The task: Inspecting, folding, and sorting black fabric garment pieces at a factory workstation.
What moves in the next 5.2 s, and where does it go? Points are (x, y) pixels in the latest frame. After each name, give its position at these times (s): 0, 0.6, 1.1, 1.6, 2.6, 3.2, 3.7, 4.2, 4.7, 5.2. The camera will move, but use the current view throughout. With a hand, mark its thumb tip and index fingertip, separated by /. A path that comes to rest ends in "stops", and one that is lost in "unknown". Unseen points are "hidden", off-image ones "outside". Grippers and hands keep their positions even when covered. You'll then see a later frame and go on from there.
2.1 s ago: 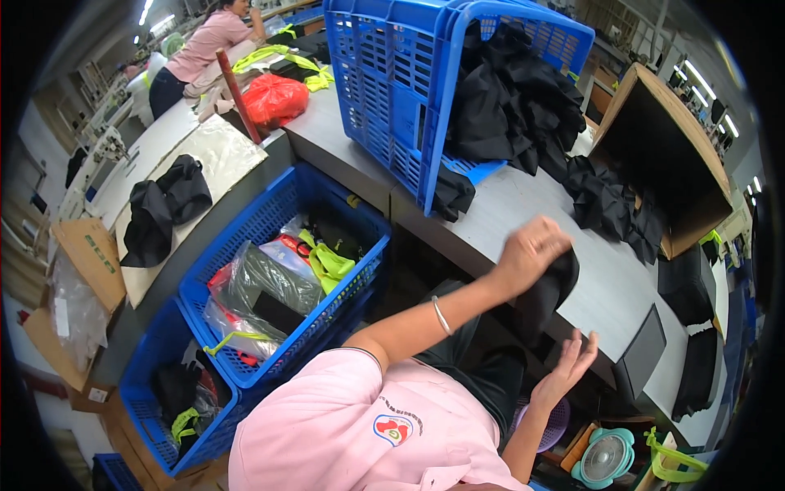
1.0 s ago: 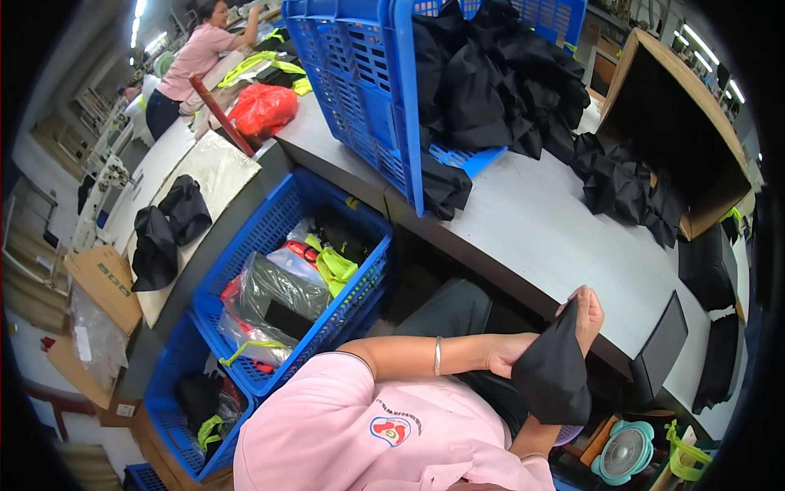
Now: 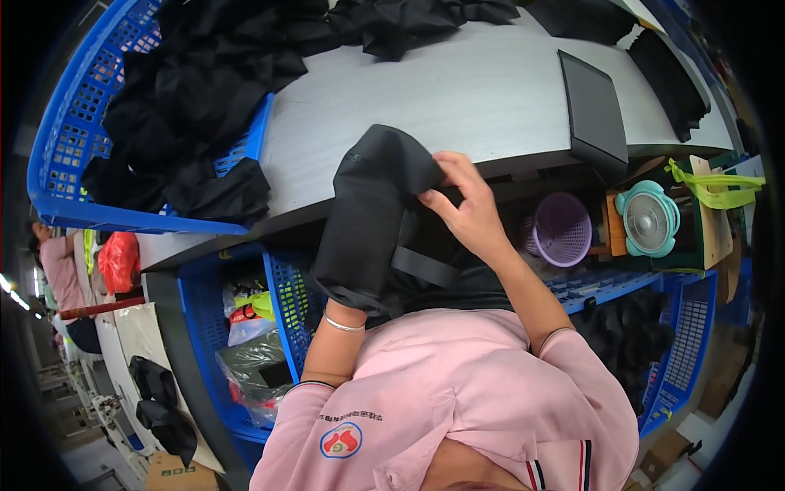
black fabric pouch with strap loop: (372, 218) (401, 228) (414, 237) (392, 251) (407, 91) (416, 91) (415, 86) (403, 92) (381, 100) (387, 100)
left hand: (391, 223)/(388, 194) (419, 232)/(419, 204) (419, 244)/(421, 223) (417, 248)/(423, 229) (364, 168)/(349, 146) (430, 169)/(423, 151) (360, 124)/(354, 121) (396, 154)/(380, 144) (393, 174)/(383, 166) (374, 167)/(336, 128)
right hand: (426, 193)/(430, 175) (454, 166)/(446, 168) (494, 139)/(468, 126) (439, 205)/(432, 200) (486, 101)/(488, 88) (454, 146)/(459, 137) (487, 118)/(488, 107) (450, 143)/(461, 115) (442, 160)/(442, 142) (436, 171)/(446, 171)

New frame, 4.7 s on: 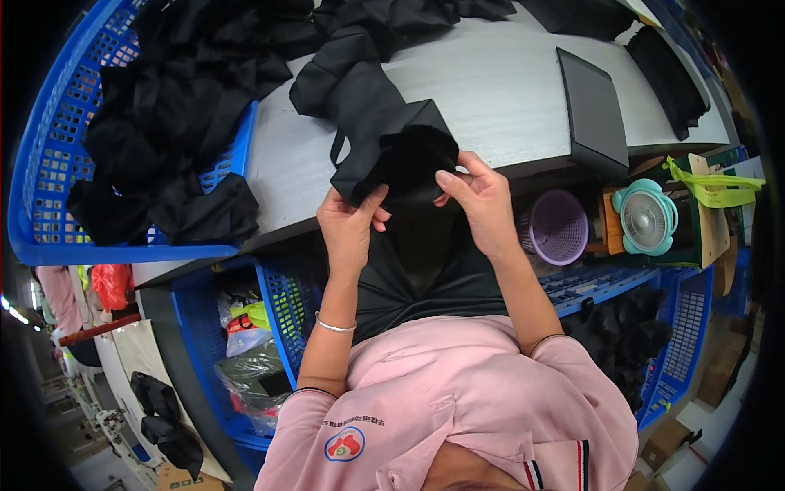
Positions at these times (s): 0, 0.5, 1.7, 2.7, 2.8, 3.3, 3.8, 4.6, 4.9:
black fabric pouch with strap loop: (372, 114) (377, 112) (372, 99) (372, 99) (372, 99) (390, 99) (402, 142) (472, 135) (481, 150)
black rectangular insert sheet: (592, 108) (592, 108) (572, 58) (412, 213) (444, 205) (443, 228) (451, 224) (467, 219) (472, 228)
left hand: (385, 188)/(375, 179) (365, 183)/(323, 145) (472, 226)/(458, 160) (403, 218)/(408, 193) (378, 205)/(375, 185) (364, 165)/(373, 130) (405, 215)/(438, 184) (429, 199)/(428, 150) (429, 216)/(439, 177)
right hand: (438, 174)/(437, 153) (431, 182)/(441, 180) (587, 127)/(586, 132) (451, 260)/(448, 224) (477, 254)/(467, 225) (466, 247)/(466, 214) (427, 205)/(431, 206) (492, 151)/(476, 138) (498, 168)/(477, 145)

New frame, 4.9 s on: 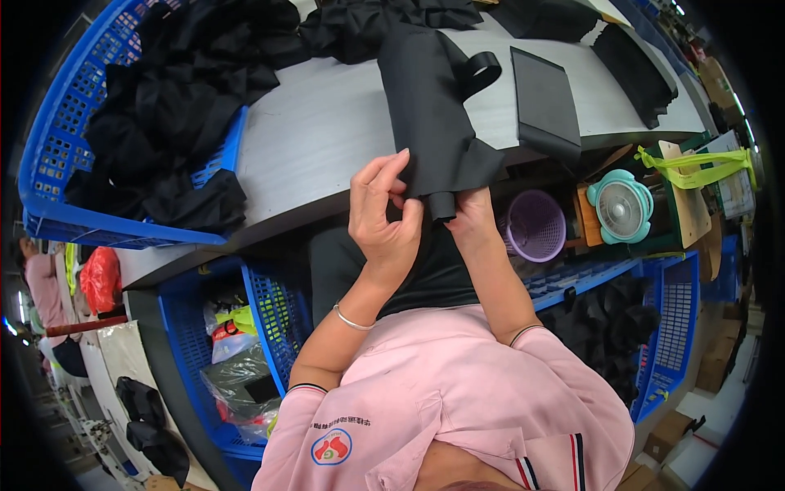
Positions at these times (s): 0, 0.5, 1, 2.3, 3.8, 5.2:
black fabric pouch with strap loop: (432, 113) (433, 123) (432, 124) (402, 121) (395, 107) (392, 187)
left hand: (401, 195)/(405, 155) (412, 202)/(420, 169) (413, 206)/(422, 174) (386, 205)/(396, 199) (338, 161)/(343, 149) (373, 218)/(362, 197)
right hand: (461, 150)/(442, 134) (459, 153)/(440, 141) (457, 149)/(438, 138) (408, 184)/(405, 164) (395, 172)/(393, 163) (433, 185)/(432, 186)

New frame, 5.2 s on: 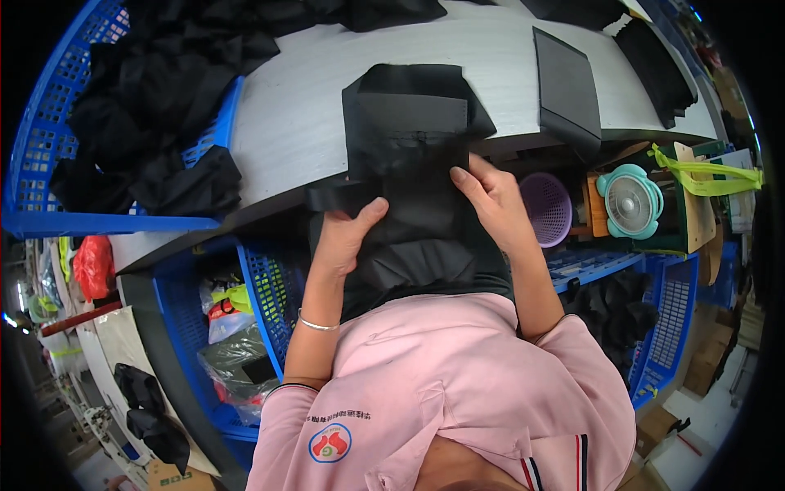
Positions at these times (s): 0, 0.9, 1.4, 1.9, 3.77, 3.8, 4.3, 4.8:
black fabric pouch with strap loop: (415, 178) (418, 198) (410, 207) (410, 203) (518, 229) (533, 238) (635, 376) hidden
left hand: (382, 201)/(370, 176) (392, 211)/(392, 192) (403, 212)/(396, 198) (388, 211)/(394, 202) (407, 195)/(410, 181) (412, 196)/(415, 182) (391, 207)/(389, 201) (403, 224)/(403, 219)
right hand: (452, 170)/(448, 170) (447, 196)/(443, 196) (429, 200)/(429, 192) (418, 211)/(419, 198) (549, 223)/(554, 214) (566, 234)/(571, 224) (653, 382)/(656, 385) (543, 175)/(543, 166)

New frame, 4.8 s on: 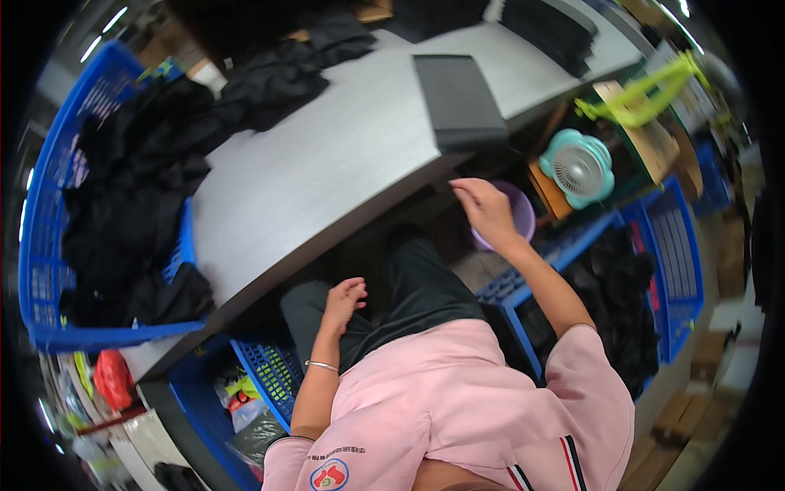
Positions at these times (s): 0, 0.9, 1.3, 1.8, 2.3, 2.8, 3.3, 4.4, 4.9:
black fabric pouch with strap loop: hidden (260, 205) (312, 185) (359, 219) (334, 212) (265, 252) (343, 299) (303, 303) (309, 270)
left hand: (362, 284)/(364, 280) (308, 235)/(260, 213) (323, 236)/(304, 209) (395, 287)/(402, 261) (295, 216)/(306, 210) (212, 219)/(222, 221) (311, 249)/(333, 245) (314, 248)/(299, 225) (331, 280)/(312, 250)
right hand: (460, 192)/(457, 183) (326, 215)/(310, 188) (357, 231)/(341, 217) (346, 234)/(335, 217) (316, 214)/(306, 200) (349, 265)/(352, 228) (318, 219)/(321, 232) (355, 235)/(350, 241) (338, 244)/(331, 207)

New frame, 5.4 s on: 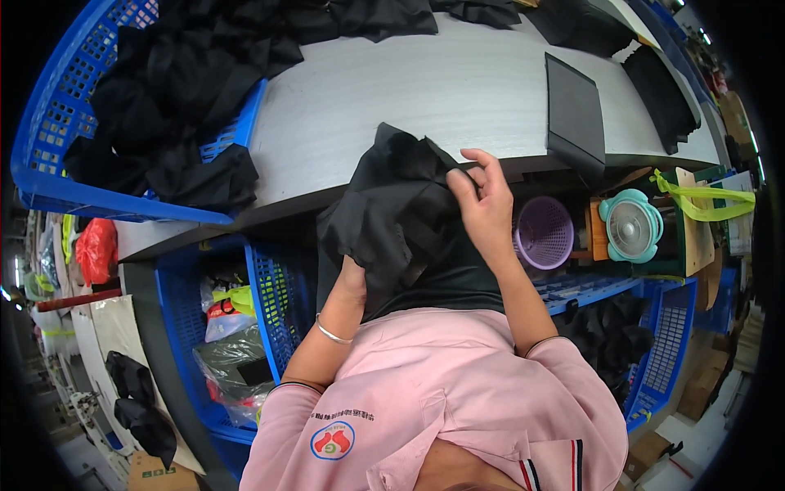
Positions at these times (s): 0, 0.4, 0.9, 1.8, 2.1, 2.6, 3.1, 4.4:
black fabric pouch with strap loop: (395, 209) (403, 224) (385, 106) (423, 108) (420, 102) (400, 93) (398, 87) (408, 78)
black rectangular insert sheet: (574, 113) (574, 113) (574, 113) (574, 113) (574, 113) (574, 113) (574, 113) (392, 158)
left hand: (357, 228)/(386, 203) (383, 233)/(394, 209) (361, 160)/(366, 140) (364, 96)/(402, 94) (407, 128)/(404, 108) (398, 142)/(371, 111) (395, 103)/(394, 87) (413, 172)/(429, 162)
right hand: (452, 178)/(462, 160) (455, 176)/(453, 165) (468, 58)/(462, 50) (464, 121)/(440, 115) (439, 136)/(440, 128) (438, 143)/(445, 141) (488, 130)/(493, 128) (467, 231)/(471, 223)

